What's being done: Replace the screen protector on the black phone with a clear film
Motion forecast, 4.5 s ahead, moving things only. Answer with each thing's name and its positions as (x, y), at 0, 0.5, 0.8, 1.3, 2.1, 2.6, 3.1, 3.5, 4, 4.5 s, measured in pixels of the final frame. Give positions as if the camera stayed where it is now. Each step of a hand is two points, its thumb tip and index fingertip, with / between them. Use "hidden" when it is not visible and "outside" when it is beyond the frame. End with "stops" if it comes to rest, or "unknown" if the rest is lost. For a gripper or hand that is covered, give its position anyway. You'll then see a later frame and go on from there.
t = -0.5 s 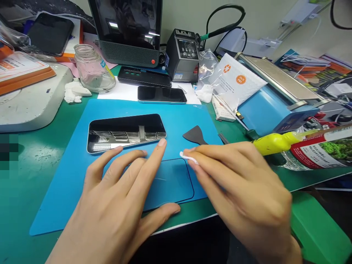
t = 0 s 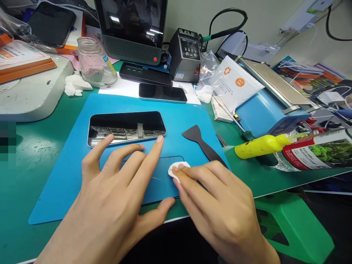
black-edged clear screen protector: (154, 180) (154, 180) (154, 180) (154, 180) (167, 176) hidden hidden hidden (166, 145) (161, 150)
white cleaning wipe: (178, 170) (196, 196) (179, 157) (183, 188) (248, 154) (235, 169) (235, 169) hidden hidden hidden
left hand: (166, 187)/(164, 141) (165, 186)/(164, 142) (165, 184)/(163, 140) (165, 184)/(162, 143) (166, 195)/(180, 154) unknown
right hand: (180, 180)/(174, 173) (202, 191)/(188, 192) (188, 161)/(177, 157) (190, 201)/(174, 194) (254, 161)/(256, 137) (269, 170)/(267, 147) unknown

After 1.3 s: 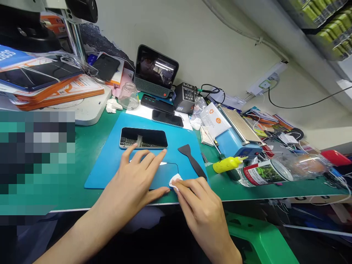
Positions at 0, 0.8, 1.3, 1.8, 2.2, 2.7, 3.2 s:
black-edged clear screen protector: (161, 175) (165, 176) (195, 188) outside outside (172, 152) (167, 155)
white cleaning wipe: (175, 181) (216, 165) (208, 174) (208, 174) hidden hidden hidden
left hand: (164, 179)/(166, 151) (163, 189)/(175, 161) (209, 195)/(202, 131) (219, 203)/(234, 205) (197, 201)/(220, 213) (147, 134)/(139, 114) (141, 157)/(144, 121)
right hand: (180, 188)/(170, 183) (218, 169)/(221, 156) (225, 175)/(225, 162) outside/(299, 229) outside/(257, 244) (199, 175)/(202, 140) (196, 175)/(201, 141)

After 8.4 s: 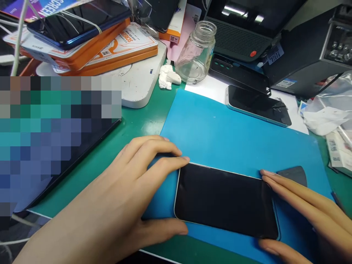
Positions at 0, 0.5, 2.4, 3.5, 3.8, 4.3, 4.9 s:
black-edged clear screen protector: (227, 199) (228, 203) (226, 200) (228, 206) (226, 209) stops
left hand: (177, 211)/(189, 165) (175, 202)/(188, 163) unknown

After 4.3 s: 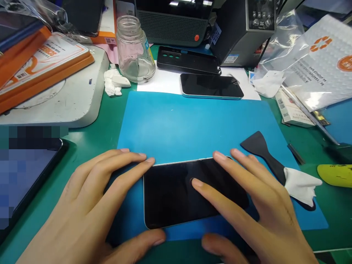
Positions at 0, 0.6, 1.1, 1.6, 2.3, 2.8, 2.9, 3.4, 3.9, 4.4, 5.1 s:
left hand: (151, 216)/(151, 162) (149, 216)/(151, 164) (154, 212)/(154, 165) (155, 209)/(155, 166) (154, 206)/(155, 166) (156, 207)/(156, 166) (156, 207)/(155, 167) (156, 209)/(156, 167) (152, 220)/(147, 170) (153, 216)/(143, 165) (153, 215)/(146, 163)
right hand: (199, 238)/(190, 191) (216, 207)/(189, 192) (231, 198)/(209, 178) (229, 213)/(205, 194) (245, 215)/(226, 190) (237, 210)/(214, 183) (219, 227)/(193, 196) (215, 225)/(189, 198) (269, 203)/(265, 170) (270, 201)/(258, 166) (273, 206)/(257, 168)

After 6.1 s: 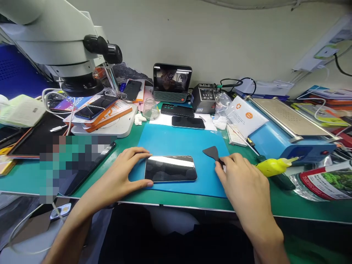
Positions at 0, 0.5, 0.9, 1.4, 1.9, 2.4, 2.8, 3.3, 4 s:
black plastic scraper: (218, 158) (220, 142) (191, 176) (189, 168) (177, 167) (170, 165) (170, 162) (173, 153) (205, 151)
left hand: (151, 179)/(152, 156) (150, 179)/(152, 156) (149, 180)/(152, 155) (150, 180)/(152, 155) (152, 180)/(152, 154) (152, 179)/(151, 155) (153, 181)/(151, 155) (152, 180)/(149, 151) (159, 171)/(148, 159)
right hand: (220, 160)/(223, 164) (220, 152)/(213, 139) (202, 186)/(186, 166) (200, 176)/(182, 160) (187, 173)/(167, 159) (184, 169)/(163, 159) (182, 164)/(165, 156) (178, 158)/(172, 146) (207, 154)/(206, 144)

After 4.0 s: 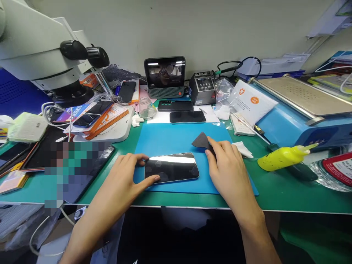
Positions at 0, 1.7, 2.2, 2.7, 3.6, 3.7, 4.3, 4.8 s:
black-edged clear screen protector: (171, 168) hidden hidden (164, 156) (178, 166) stops
black phone with silver rim: (171, 168) hidden hidden (165, 158) (177, 167) (177, 168) (172, 168) (173, 168)
black plastic scraper: (207, 145) (204, 148) (208, 150) (211, 152) (211, 149) (200, 149) (195, 147) (190, 142)
right hand: (209, 149)/(207, 138) (212, 157)/(209, 146) unknown

